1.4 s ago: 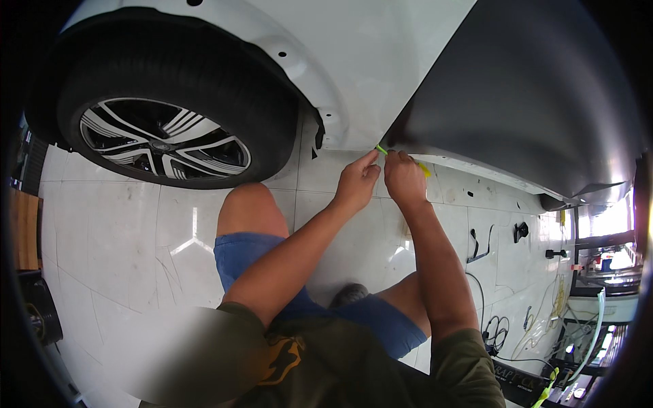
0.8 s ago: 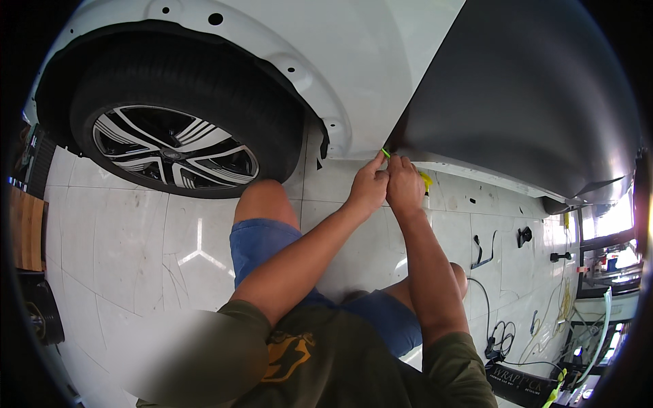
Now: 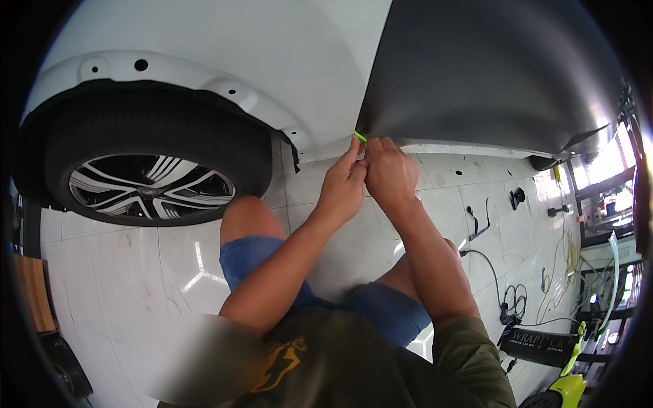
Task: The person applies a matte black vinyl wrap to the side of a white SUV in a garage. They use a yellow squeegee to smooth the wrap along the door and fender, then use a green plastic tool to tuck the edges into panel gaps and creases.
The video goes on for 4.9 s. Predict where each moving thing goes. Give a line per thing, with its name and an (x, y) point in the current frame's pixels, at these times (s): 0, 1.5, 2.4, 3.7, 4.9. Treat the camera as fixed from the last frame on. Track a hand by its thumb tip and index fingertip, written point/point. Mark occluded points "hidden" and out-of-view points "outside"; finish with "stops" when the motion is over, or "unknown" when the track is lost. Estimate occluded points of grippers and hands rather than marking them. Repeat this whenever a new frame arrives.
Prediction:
green plastic tucking tool: (361, 138) (354, 159) (364, 127) (362, 105) (366, 66)
left hand: (363, 159)/(354, 134) (331, 179)/(334, 171) (354, 152)/(359, 126) (354, 146)/(353, 113) (362, 131)/(357, 90)
right hand: (370, 159)/(372, 152) (362, 173)/(362, 169) (377, 151)/(380, 146) (381, 118)/(387, 120) (386, 93)/(400, 84)

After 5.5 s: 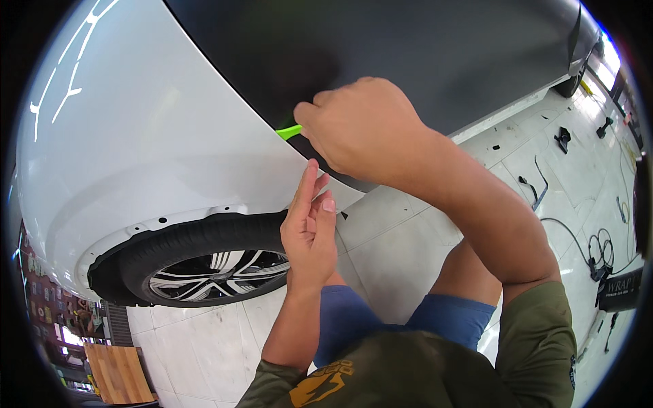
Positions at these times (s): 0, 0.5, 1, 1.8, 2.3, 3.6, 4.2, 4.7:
green plastic tucking tool: (292, 132) (252, 80) outside hidden hidden hidden hidden hidden
left hand: (329, 201)/(313, 165) (305, 192)/(291, 153) (183, 192)/(153, 162) (148, 181)/(123, 159) stops
right hand: (331, 137)/(330, 125) (299, 73)/(295, 67) outside unknown

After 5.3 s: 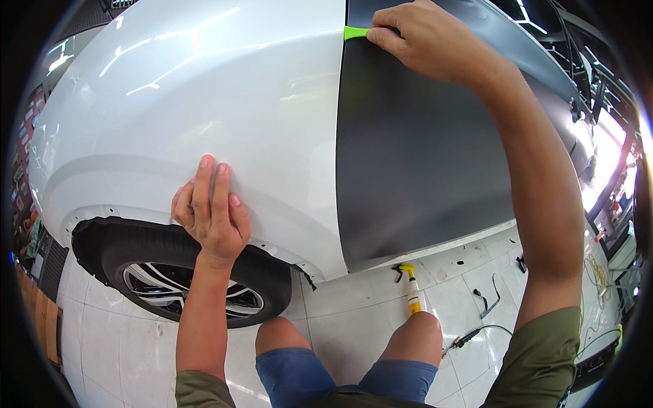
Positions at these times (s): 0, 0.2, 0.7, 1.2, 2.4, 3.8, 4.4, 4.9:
green plastic tucking tool: (358, 33) (360, 35) (364, 16) outside outside (365, 34) (360, 68) (376, 19)
right hand: (380, 30)/(397, 43) (377, 35)/(395, 44) (383, 15)/(397, 23) outside outside (383, 39)/(405, 49) (377, 75)/(397, 82) (392, 33)/(402, 33)

